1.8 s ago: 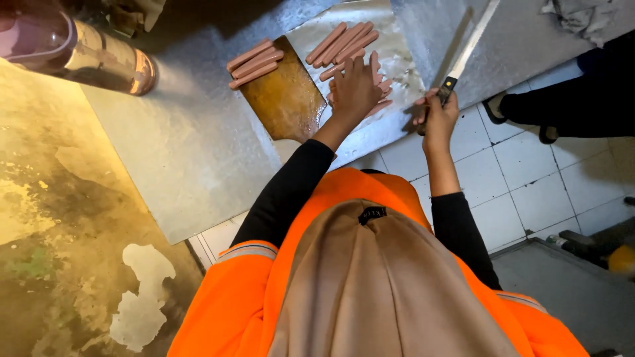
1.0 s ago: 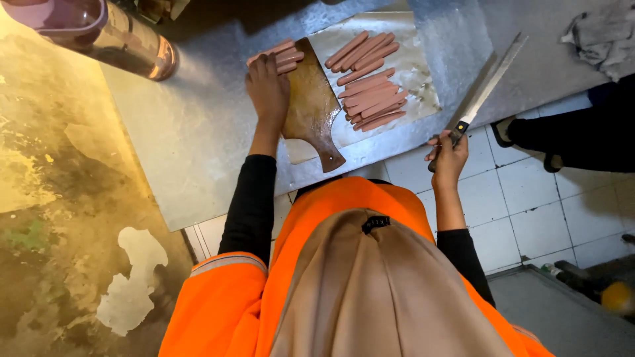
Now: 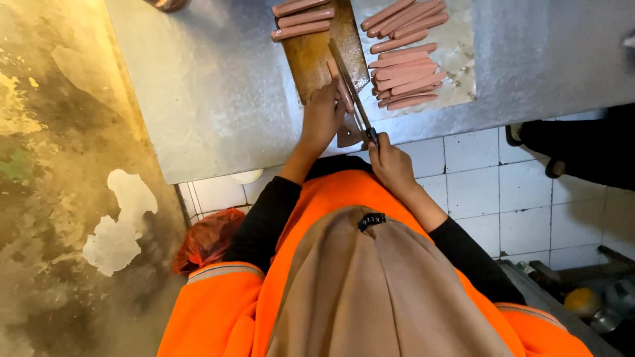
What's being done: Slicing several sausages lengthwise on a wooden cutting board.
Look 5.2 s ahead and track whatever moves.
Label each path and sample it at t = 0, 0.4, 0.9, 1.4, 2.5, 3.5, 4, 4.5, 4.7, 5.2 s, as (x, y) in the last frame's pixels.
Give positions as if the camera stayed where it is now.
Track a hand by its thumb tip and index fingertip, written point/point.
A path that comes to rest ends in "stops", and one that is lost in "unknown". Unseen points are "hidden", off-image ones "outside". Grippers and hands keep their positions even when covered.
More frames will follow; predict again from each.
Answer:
left hand: (343, 105)/(338, 83) (347, 108)/(340, 84) (355, 110)/(338, 77) stops

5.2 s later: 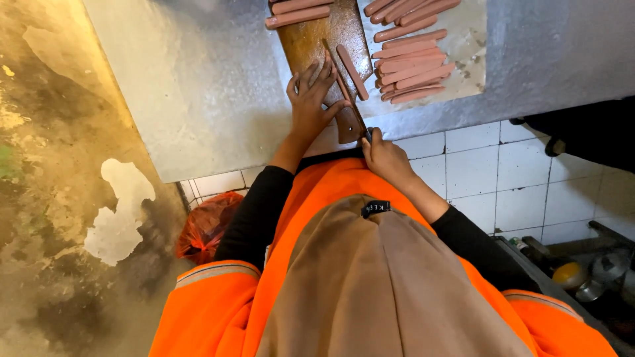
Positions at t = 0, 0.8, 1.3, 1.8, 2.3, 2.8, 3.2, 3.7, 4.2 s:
long knife with black handle: (348, 96) (347, 93) (357, 96) (392, 74) (377, 83) (361, 97) (356, 101) (410, 70) (465, 83)
pink sausage: (343, 76) (343, 76) (349, 72) (345, 65) (348, 66) (338, 67) (330, 68) (353, 72) (415, 33)
left hand: (352, 102)/(337, 70) (349, 102)/(335, 72) (348, 101)/(333, 65) (344, 70)/(336, 58) (341, 70)/(336, 49) (326, 71)/(317, 46) (311, 63)/(302, 39) (354, 57)/(330, 9) (396, 44)/(410, 23)
right hand: (365, 142)/(376, 136) (361, 138)/(373, 134) (369, 131)/(372, 144) (391, 122)/(390, 130) (385, 129)/(387, 139) (375, 138)/(379, 143) (373, 139)/(376, 146) (402, 121)/(398, 126) (439, 130)/(433, 132)

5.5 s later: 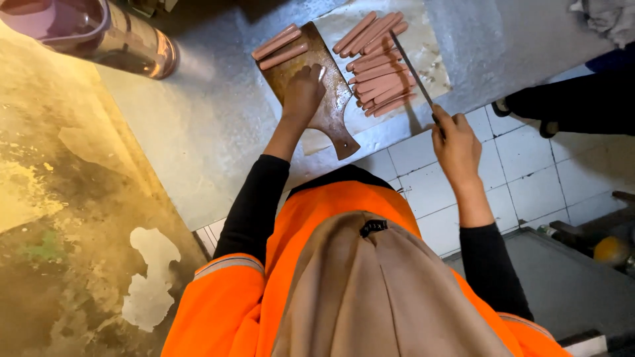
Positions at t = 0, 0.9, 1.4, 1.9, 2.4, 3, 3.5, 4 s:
long knife with black handle: (420, 84) (383, 97) (336, 117) (338, 118) (339, 118) (337, 115) (336, 115) (344, 129)
pink sausage: (320, 74) (322, 99) (327, 104) stops
left hand: (319, 82)/(318, 70) (325, 106)/(315, 85) (337, 117)/(323, 90) stops
right hand: (437, 130)/(437, 106) (403, 136)/(401, 121) (352, 160)/(357, 144) (352, 158)/(360, 149) (352, 155)/(364, 151) (350, 153)/(362, 151) (348, 149)/(360, 149) (353, 162)/(367, 157)

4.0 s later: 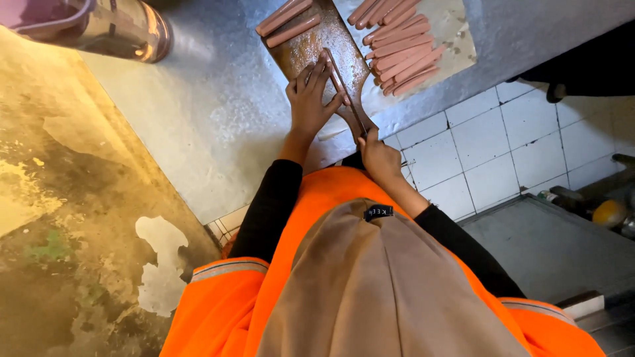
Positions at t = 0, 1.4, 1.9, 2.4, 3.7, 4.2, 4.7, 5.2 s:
long knife with black handle: (350, 102) (371, 95) (352, 106) (352, 103) (342, 90) (341, 89) (354, 97) (357, 112)
pink sausage: (336, 78) (337, 78) (338, 78) (339, 79) (336, 80) (335, 77) (344, 82) (349, 94)
left hand: (343, 91)/(329, 64) (346, 94)/(331, 65) (348, 92)/(333, 63) (348, 92)/(334, 64) (346, 93)/(333, 64) (344, 94)/(332, 66) (334, 85)/(335, 67) (335, 68)/(331, 66)
right hand: (361, 139)/(376, 132) (378, 139)/(386, 139) (366, 149)/(374, 145) (366, 144)/(374, 132) (355, 131)/(369, 124) (349, 127)/(365, 123) (374, 143)/(383, 142) (373, 149)/(382, 147)

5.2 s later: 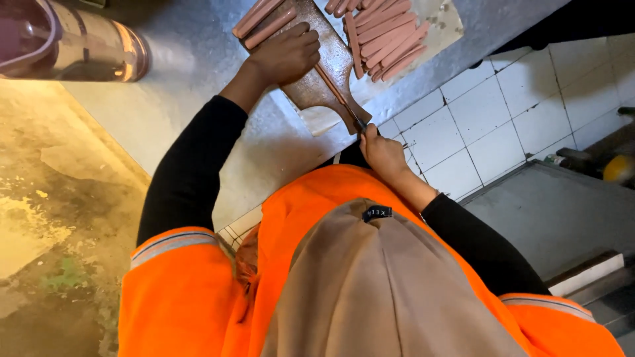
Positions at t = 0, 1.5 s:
long knife with black handle: (343, 99) (362, 73)
left hand: (312, 57)/(308, 56) (324, 79)/(337, 62)

